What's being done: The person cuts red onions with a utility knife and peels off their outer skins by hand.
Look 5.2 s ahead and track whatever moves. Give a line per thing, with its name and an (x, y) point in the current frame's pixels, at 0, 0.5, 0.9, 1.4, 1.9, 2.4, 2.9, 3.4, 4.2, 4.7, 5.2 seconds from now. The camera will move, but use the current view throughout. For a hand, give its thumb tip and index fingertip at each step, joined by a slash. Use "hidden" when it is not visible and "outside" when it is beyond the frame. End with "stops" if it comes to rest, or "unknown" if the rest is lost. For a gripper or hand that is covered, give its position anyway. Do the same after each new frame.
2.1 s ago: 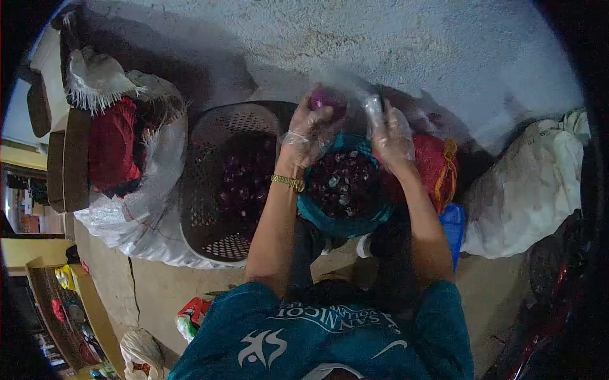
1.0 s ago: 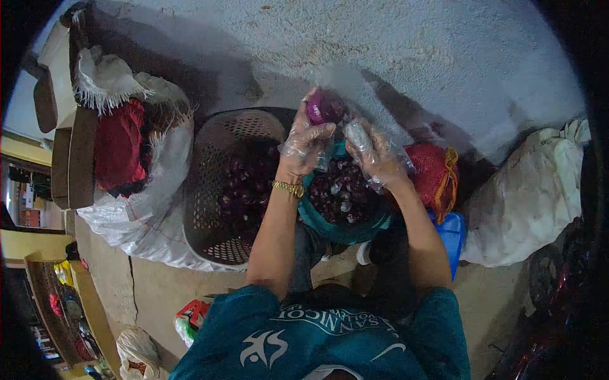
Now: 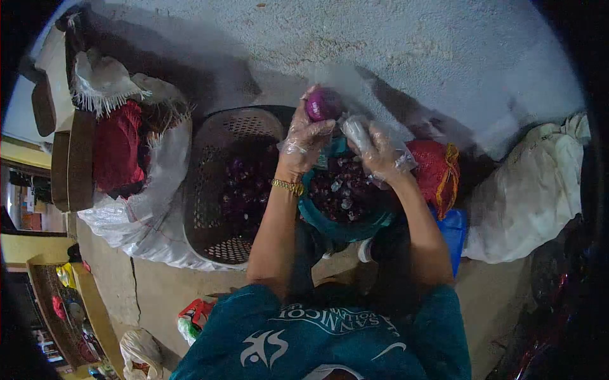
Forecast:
peeled red onion: (324, 104) (326, 106) (322, 104) (319, 103) (319, 104) (325, 103) (334, 106) (333, 105) (332, 107) (331, 112) (329, 119)
left hand: (335, 125)/(318, 86) (334, 124)/(324, 89) (332, 122)/(318, 86) (328, 123)/(314, 85) (329, 123)/(314, 84) (324, 116)/(319, 87) (324, 106)/(330, 87) (324, 110)/(328, 85) (320, 108)/(327, 83) (316, 100)/(332, 90) (312, 98)/(335, 104)
right hand: (353, 134)/(349, 130) (358, 131)/(352, 116) (353, 131)/(348, 142) (350, 130)/(349, 150) (353, 123)/(347, 151) (357, 135)/(355, 126) (355, 134)/(360, 108) (354, 144)/(358, 116) (356, 140)/(355, 121) (350, 137)/(355, 104) (348, 142)/(349, 110)

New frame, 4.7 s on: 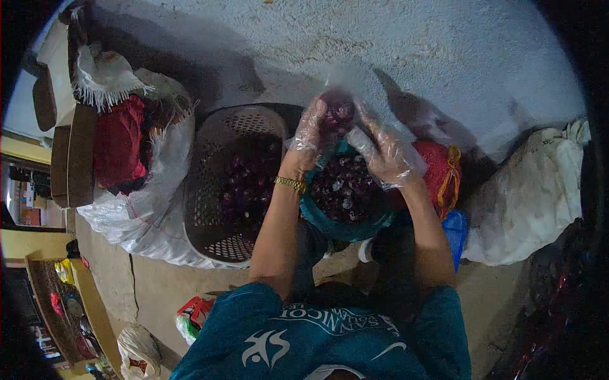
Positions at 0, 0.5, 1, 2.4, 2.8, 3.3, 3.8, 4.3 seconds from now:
peeled red onion: (337, 111) (334, 118) (332, 120) (335, 125) (340, 128) (329, 117) (323, 113) (326, 119)
left hand: (322, 99)/(337, 89) (317, 96)/(341, 103) (317, 97)/(340, 111) (324, 96)/(345, 110) (332, 101)/(344, 111) (316, 97)/(336, 105) (310, 99)/(327, 100) (331, 109)/(332, 105)
right hand: (356, 136)/(361, 104) (354, 141)/(354, 109) (365, 146)/(363, 117) (349, 133)/(364, 126) (360, 136)/(359, 132) (372, 150)/(379, 149) (356, 159)/(379, 157) (380, 175)/(381, 170)

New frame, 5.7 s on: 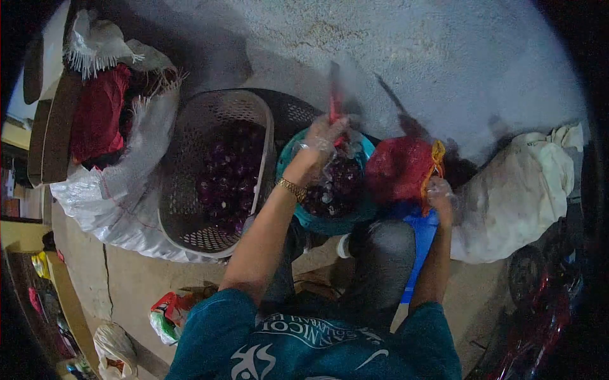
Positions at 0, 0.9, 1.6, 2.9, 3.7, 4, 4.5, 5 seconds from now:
red utility knife: (335, 104) (343, 101) (339, 98) (353, 103) (368, 108) (379, 108) (377, 109) hidden
red mesh bag with orange drawstring: (404, 171) (393, 162) (392, 167) (417, 192) (417, 192) (417, 192) (417, 192) (396, 172)
red onion with papery skin: hidden hidden hidden (361, 134) (363, 135) (348, 126) (319, 118) (294, 111)
left hand: (347, 119)/(353, 121) (351, 120)/(355, 123) (348, 116)/(349, 127) (343, 120)/(343, 121) (349, 121)/(352, 114) (360, 131)/(349, 112) (342, 124)/(319, 107) (316, 112)/(284, 103)
right hand: (433, 183)/(432, 179) (393, 174)/(394, 177) (374, 181)/(375, 180) (371, 118)/(358, 116) (379, 111)/(362, 110) (389, 106)/(375, 105) (384, 107)/(369, 109) (357, 179)/(359, 172)

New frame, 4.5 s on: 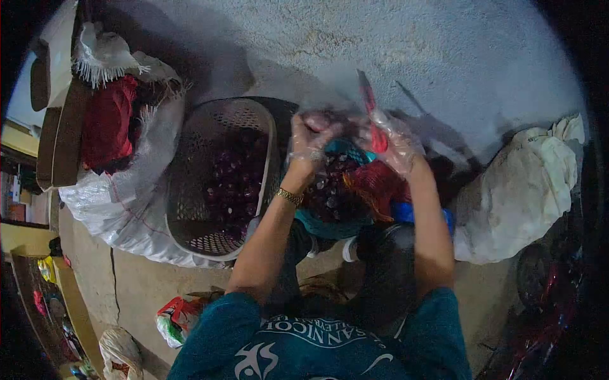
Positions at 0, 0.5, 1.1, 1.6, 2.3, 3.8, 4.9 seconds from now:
red utility knife: (372, 112) hidden hidden hidden hidden (369, 119) (362, 136)
red mesh bag with orange drawstring: (390, 184) (397, 173) (431, 185) (436, 179) (415, 194) (427, 188) (427, 188)
red onion with papery skin: (318, 123) (294, 117) (301, 117) (296, 118) (319, 121) (336, 140) (337, 129)
left hand: (339, 128)/(317, 113) (314, 117)/(284, 109) (322, 119)/(291, 111) (313, 122)/(286, 114) (332, 121)/(322, 111) (343, 134)/(341, 125) (356, 149)/(337, 118)
right hand: (378, 110)/(365, 112) (359, 183)/(362, 176) (469, 208)/(475, 197) (485, 203)/(491, 201) (454, 237)/(455, 234) (352, 131)/(358, 143) (363, 120)/(343, 125)

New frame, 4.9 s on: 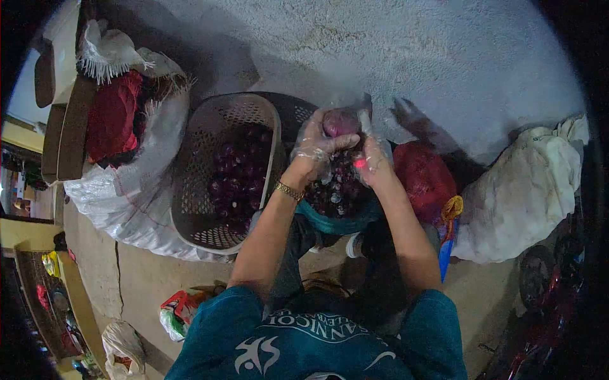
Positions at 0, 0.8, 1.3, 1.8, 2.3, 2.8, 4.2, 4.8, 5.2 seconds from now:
red utility knife: (365, 131) (390, 130) (377, 147) (370, 153) (368, 153) (365, 150) (369, 152) (375, 152) (372, 157)
red onion with papery skin: (341, 123) (340, 120) (345, 129) (345, 133) (344, 134) (342, 131) (317, 111) (333, 134) (346, 160)
left hand: (359, 143)/(341, 113) (356, 137)/(336, 100) (353, 149)/(343, 112) (353, 150)/(340, 115) (352, 148)/(338, 114) (352, 147)/(337, 117) (318, 109)/(310, 101) (344, 142)/(341, 112) (350, 175)/(358, 135)
right hand: (367, 115)/(347, 120) (389, 151)/(383, 143) (380, 171)/(390, 157) (370, 171)/(380, 173) (369, 174)/(375, 169) (365, 174)/(373, 169) (375, 162)/(366, 169) (383, 163)/(385, 159) (381, 156)/(377, 164)

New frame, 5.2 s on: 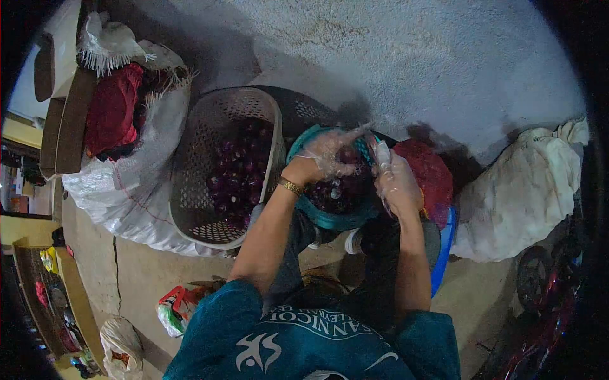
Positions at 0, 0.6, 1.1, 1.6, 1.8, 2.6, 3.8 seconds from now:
red utility knife: (373, 152) (370, 134) (365, 124) (366, 127) (362, 129) (356, 131) (355, 131)
red onion with papery skin: (347, 155) (320, 115) (317, 112) (327, 114) (332, 117) (334, 125) (335, 126)
left hand: (351, 171)/(360, 130) (310, 93)/(325, 102) (304, 91)/(317, 99) (306, 91)/(330, 98) (320, 95)/(339, 103) (324, 105)/(336, 107) (328, 105)/(344, 109)
right hand: (383, 152)/(379, 160) (378, 138)/(368, 139) (370, 128)/(359, 131) (354, 134)/(370, 122) (336, 144)/(365, 131) (332, 146)/(361, 130) (336, 147)/(360, 129)

